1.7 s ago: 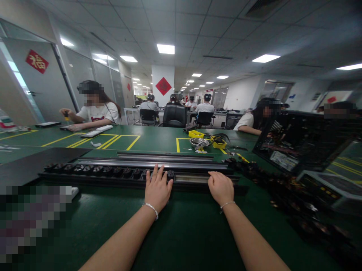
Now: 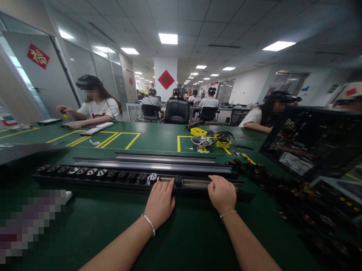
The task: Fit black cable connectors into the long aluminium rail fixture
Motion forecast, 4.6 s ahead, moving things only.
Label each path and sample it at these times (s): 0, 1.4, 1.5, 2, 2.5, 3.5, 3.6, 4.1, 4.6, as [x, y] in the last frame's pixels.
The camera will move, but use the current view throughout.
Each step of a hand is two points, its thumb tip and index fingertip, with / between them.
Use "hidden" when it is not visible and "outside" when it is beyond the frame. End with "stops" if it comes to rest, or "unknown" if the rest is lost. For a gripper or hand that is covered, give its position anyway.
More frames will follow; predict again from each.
black socket connector: [178, 181] [182, 181] [183, 182] [185, 181] [189, 181] [193, 181] [194, 181] [196, 182] [197, 182]
right hand: [213, 182]/[209, 176] [179, 181]/[181, 176] [179, 180]/[182, 177] [182, 181]/[185, 175] [185, 182]/[189, 175] [190, 182]/[195, 176] [191, 182]/[196, 175] [193, 182]/[197, 174] [195, 182]/[198, 173]

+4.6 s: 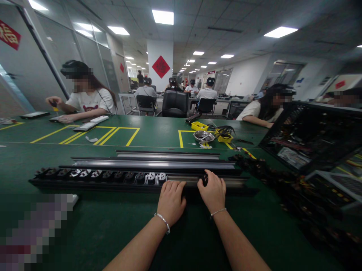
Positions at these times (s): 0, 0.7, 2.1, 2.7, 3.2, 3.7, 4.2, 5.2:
black socket connector: [205, 179] [208, 179] [216, 180] [217, 179] [218, 180] [220, 180] [222, 179] [226, 180]
right hand: [203, 180]/[205, 171] [206, 180]/[209, 172] [213, 180]/[216, 172] [214, 180]/[217, 171] [215, 181]/[219, 171] [217, 180]/[220, 171] [219, 181]/[222, 171] [223, 181]/[227, 172]

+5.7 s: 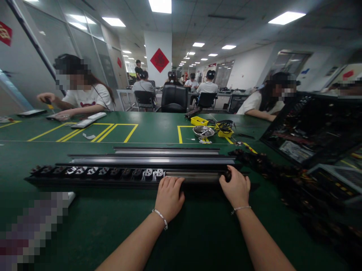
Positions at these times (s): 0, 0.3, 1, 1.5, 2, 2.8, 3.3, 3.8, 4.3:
black socket connector: [228, 175] [230, 176] [234, 175] [237, 176] [240, 176] [245, 176] [248, 176] [252, 177] [253, 176]
right hand: [225, 176]/[228, 167] [226, 177]/[229, 166] [230, 176]/[231, 169] [233, 176]/[235, 168] [235, 176]/[238, 168] [239, 176]/[246, 166] [240, 176]/[245, 170] [245, 176]/[250, 170] [245, 176]/[252, 169]

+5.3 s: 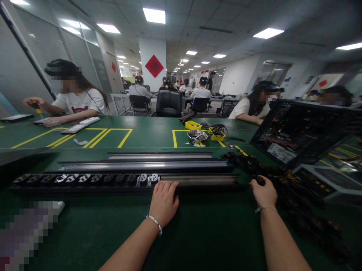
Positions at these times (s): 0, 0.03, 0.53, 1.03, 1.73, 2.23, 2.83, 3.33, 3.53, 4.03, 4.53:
black socket connector: [260, 181] [263, 181] [306, 187] hidden hidden hidden hidden hidden hidden hidden hidden
black socket connector: [153, 178] [153, 178] [153, 178] [153, 178] [155, 179] [156, 178] [159, 178] [161, 179] [162, 179] [164, 178] [167, 178]
left hand: [175, 195]/[179, 183] [175, 195]/[179, 183] [175, 195]/[180, 183] [172, 200]/[178, 184] [149, 190]/[150, 175] [149, 190]/[151, 176] [148, 192]/[152, 180] [150, 193]/[156, 181] [154, 198]/[159, 181] stops
right hand: [252, 180]/[258, 177] [253, 180]/[259, 177] [293, 185]/[298, 182] unknown

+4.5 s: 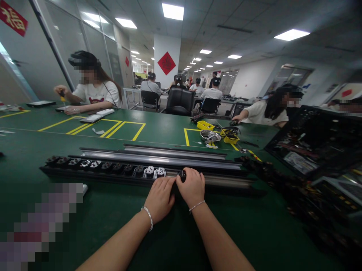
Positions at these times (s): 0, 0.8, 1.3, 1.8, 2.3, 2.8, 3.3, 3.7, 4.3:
black socket connector: [183, 175] [185, 175] [189, 176] [191, 175] [193, 175] [196, 175] [198, 176] [199, 176] [203, 176]
right hand: [180, 175]/[182, 171] [184, 175]/[186, 170] [187, 176]/[189, 171] [189, 176]/[191, 171] [190, 175]/[193, 170] [193, 176]/[197, 170] [195, 176]/[198, 169] [197, 177]/[201, 167] [200, 177]/[204, 168]

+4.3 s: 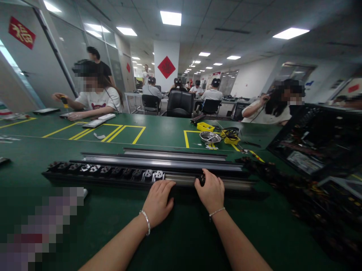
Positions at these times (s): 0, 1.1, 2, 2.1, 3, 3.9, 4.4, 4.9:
black socket connector: [202, 178] [206, 179] [211, 179] [211, 180] [214, 180] [218, 180] [220, 180] [223, 181]
right hand: [199, 179]/[203, 170] [204, 180]/[208, 170] [208, 180]/[211, 172] [208, 180]/[212, 172] [211, 181]/[215, 171] [216, 182]/[220, 171] [218, 182]/[222, 172] [220, 182]/[223, 173]

